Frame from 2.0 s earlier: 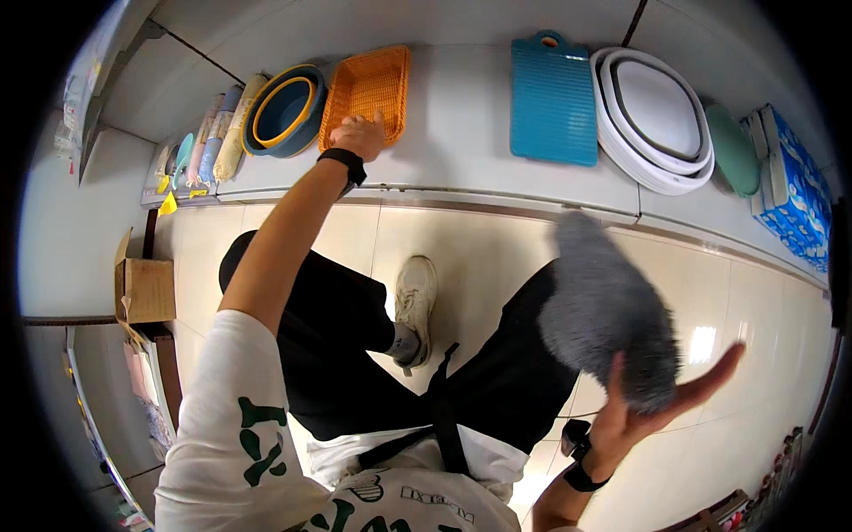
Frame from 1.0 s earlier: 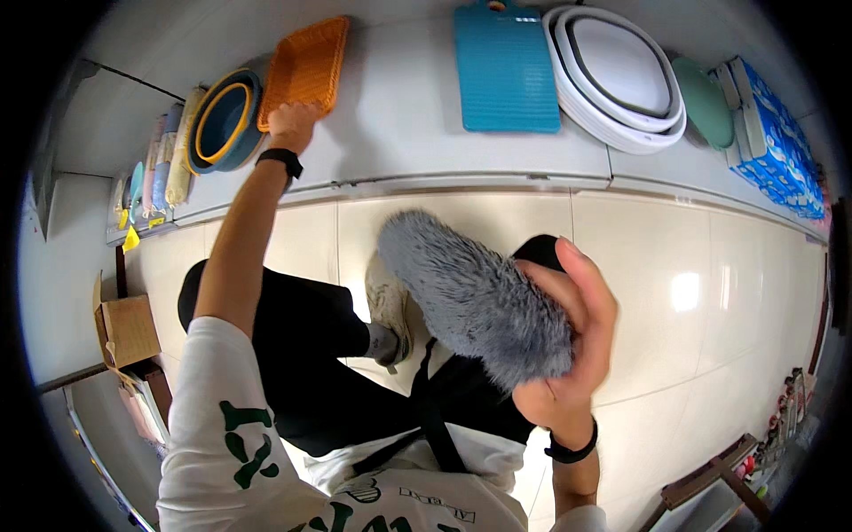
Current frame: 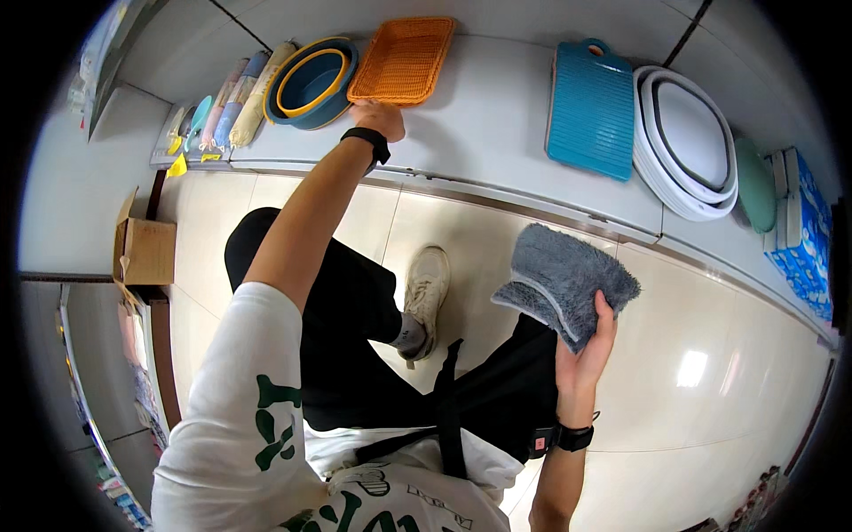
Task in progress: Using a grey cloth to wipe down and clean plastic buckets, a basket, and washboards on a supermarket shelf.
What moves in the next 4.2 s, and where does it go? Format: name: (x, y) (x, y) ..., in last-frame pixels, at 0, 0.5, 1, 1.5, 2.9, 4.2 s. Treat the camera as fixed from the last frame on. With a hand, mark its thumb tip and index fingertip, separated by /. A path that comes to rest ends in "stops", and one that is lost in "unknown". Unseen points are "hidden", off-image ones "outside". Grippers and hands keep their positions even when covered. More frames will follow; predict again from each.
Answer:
grey fluffy cloth: (564, 281) (556, 277) (563, 283) (552, 268) (574, 274) (603, 235)
nested blue and yellow buckets: (311, 82) (305, 83) (317, 63) (324, 56) stops
teal plastic washboard: (591, 109) (591, 109) (591, 109) (591, 109) (559, 23) (552, 170)
left hand: (389, 123)/(384, 109) (309, 127)/(309, 126) (308, 98)/(301, 94) (517, 110)/(500, 99) (481, 9)/outside (533, 66)/(548, 119)
right hand: (603, 292)/(596, 273) (593, 284)/(588, 268) (598, 292)/(592, 279) (587, 280)/(579, 266) (605, 292)/(599, 272) (572, 278)/(575, 263)

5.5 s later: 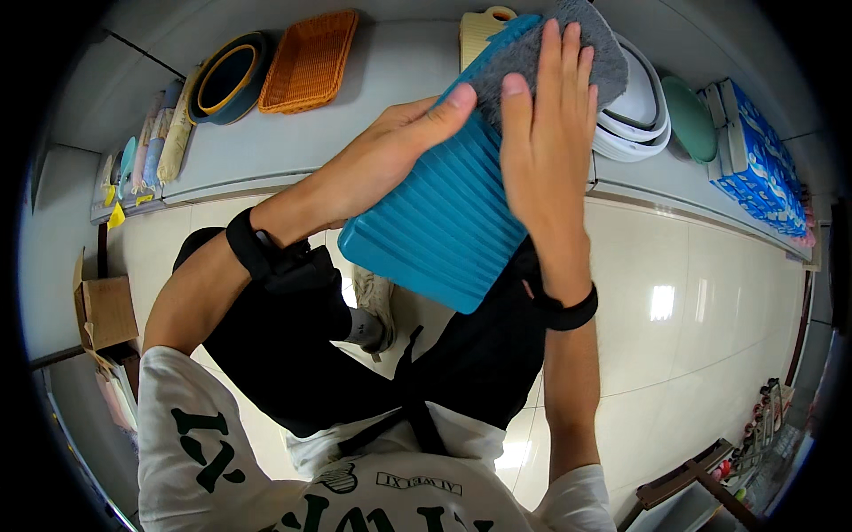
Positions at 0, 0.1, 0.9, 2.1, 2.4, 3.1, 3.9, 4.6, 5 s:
grey fluffy cloth: (552, 64) (547, 68) (502, 121) (611, 176) (537, 173) (455, 73) (362, 136) (475, 83) (441, 97)
teal plastic washboard: (459, 180) (449, 190) (449, 113) (512, 144) (493, 120) (421, 119) (395, 108) (438, 166) (426, 147)
left hand: (470, 83)/(484, 114) (475, 117)/(475, 132) (442, 94)/(449, 117) (485, 110)/(485, 129) (456, 79)/(448, 70) (397, 103)/(457, 116) (399, 70)/(464, 90) (417, 66)/(464, 81) (400, 41)/(451, 66)
right hand: (504, 81)/(552, 25) (495, 75)/(549, 21) (446, 162)/(508, 99) (645, 171)/(620, 132) (596, 263)/(587, 160) (377, 167)/(457, 31) (307, 279)/(352, 127) (439, 139)/(496, 58) (444, 175)/(416, 106)

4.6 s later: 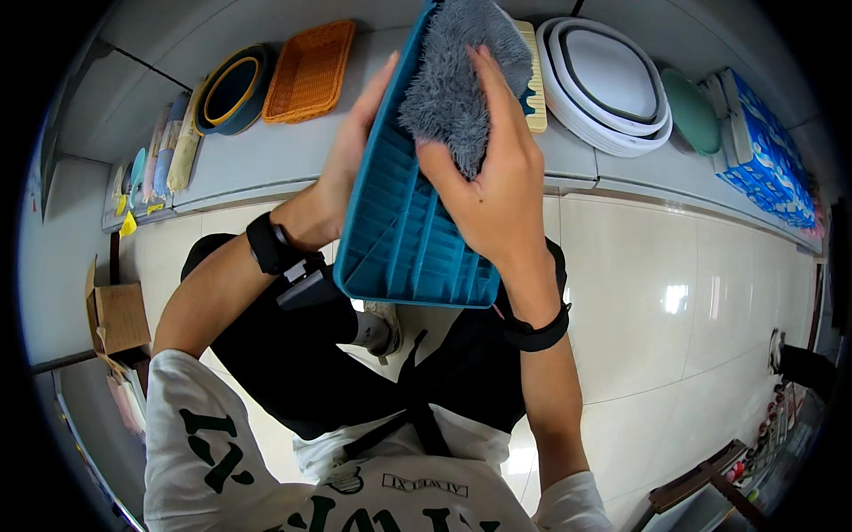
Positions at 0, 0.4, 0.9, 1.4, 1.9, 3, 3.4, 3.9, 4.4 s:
grey fluffy cloth: (459, 82) (429, 98) (436, 171) (479, 151) (460, 158) (483, 166) (515, 111) (505, 203) (530, 155)
teal plastic washboard: (429, 166) (418, 148) (433, 101) (446, 172) (440, 142) (424, 121) (429, 171) (407, 119) (450, 168)
left hand: (399, 70)/(454, 82) (386, 47)/(441, 68) (362, 34)/(418, 47) (440, 89)/(458, 96) (409, 61)/(437, 76) (367, 32)/(399, 55) (419, 63)/(428, 85) (335, 20)/(378, 41) (417, 75)/(436, 92)
right hand: (427, 140)/(480, 57) (437, 175)/(403, 109) (441, 251)/(415, 212) (478, 228)/(446, 156) (441, 237)/(429, 183) (471, 239)/(462, 168) (503, 156)/(496, 96) (486, 268)/(476, 210) (513, 199)/(528, 126)

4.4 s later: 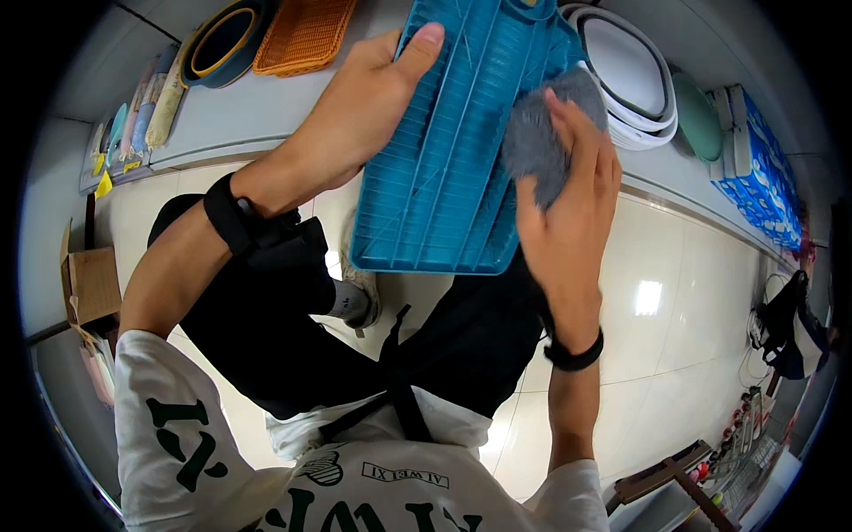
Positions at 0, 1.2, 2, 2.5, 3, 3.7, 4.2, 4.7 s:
grey fluffy cloth: (549, 130) (438, 228) (504, 253) (499, 186) (520, 175) (525, 195) (629, 168) (579, 75)
teal plastic washboard: (459, 133) (381, 29) (393, 70) (405, 77) (405, 77) (405, 77) (405, 77) (415, 46)
left hand: (445, 26)/(455, 51) outside (436, 64)/(426, 54) (313, 92)/(322, 83) (162, 365)/(160, 368) (281, 166)/(277, 143) (348, 128)/(336, 89) (398, 102)/(407, 69)
right hand: (523, 174)/(552, 100) (464, 287)/(450, 226) (521, 263)/(532, 230) (537, 180)/(539, 171) (527, 149)/(522, 127) (523, 176)/(527, 123) (638, 143)/(636, 115) (615, 71)/(620, 49)

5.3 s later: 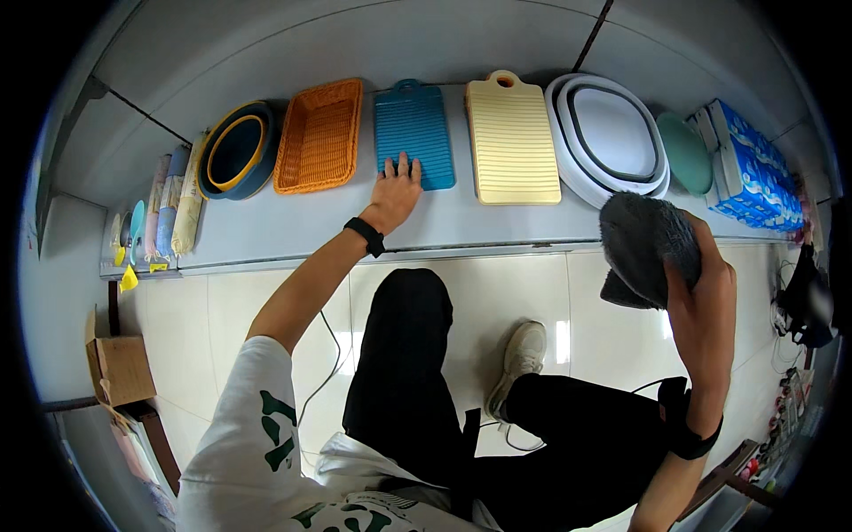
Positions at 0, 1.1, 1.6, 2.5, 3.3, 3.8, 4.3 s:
grey fluffy cloth: (646, 249) (608, 243) (606, 244) (633, 246) (614, 146) (549, 173) (617, 154)
pale yellow plastic washboard: (513, 140) (513, 140) (513, 140) (516, 138) (514, 152) (506, 223) (525, 183)
left hand: (415, 185)/(413, 158) (414, 185)/(415, 159) (410, 183)/(418, 155) (522, 195)/(529, 153) (466, 160)/(489, 148) (457, 239)/(469, 230) (399, 179)/(442, 158)
right hand: (673, 256)/(678, 215) (642, 246)/(649, 197) (642, 244)/(647, 201) (660, 241)/(667, 212) (626, 217)/(626, 155) (597, 202)/(577, 162) (655, 180)/(644, 147)

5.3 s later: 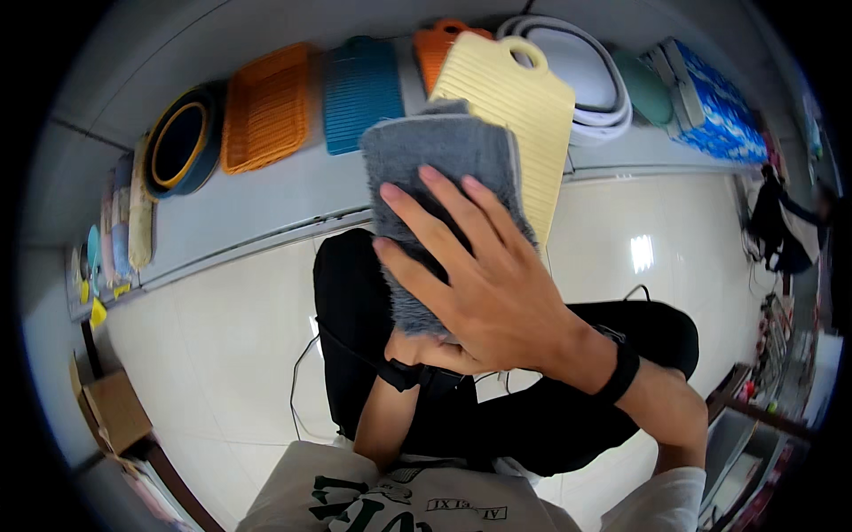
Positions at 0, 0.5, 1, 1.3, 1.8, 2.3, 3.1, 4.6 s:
grey fluffy cloth: (443, 206) (573, 75) (543, 92) (449, 172) (568, 70) (639, 82) (409, 262) (428, 274)
pale yellow plastic washboard: (490, 166) (560, 199) (494, 138) (498, 136) (531, 169) (533, 149) (347, 187) (348, 216)
left hand: (452, 269)/(444, 216) (480, 291)/(476, 236) (448, 258)/(433, 197) (391, 254)/(406, 202) (424, 294)/(438, 216) (411, 230)/(425, 187) (391, 226)/(424, 225) (422, 245)/(467, 234)
right hand: (410, 335)/(389, 238) (510, 127)/(538, 35) (494, 144)/(533, 68) (409, 279)/(402, 194) (504, 121)/(537, 34) (635, 37)/(606, 42) (422, 315)/(372, 291) (466, 315)/(417, 276)

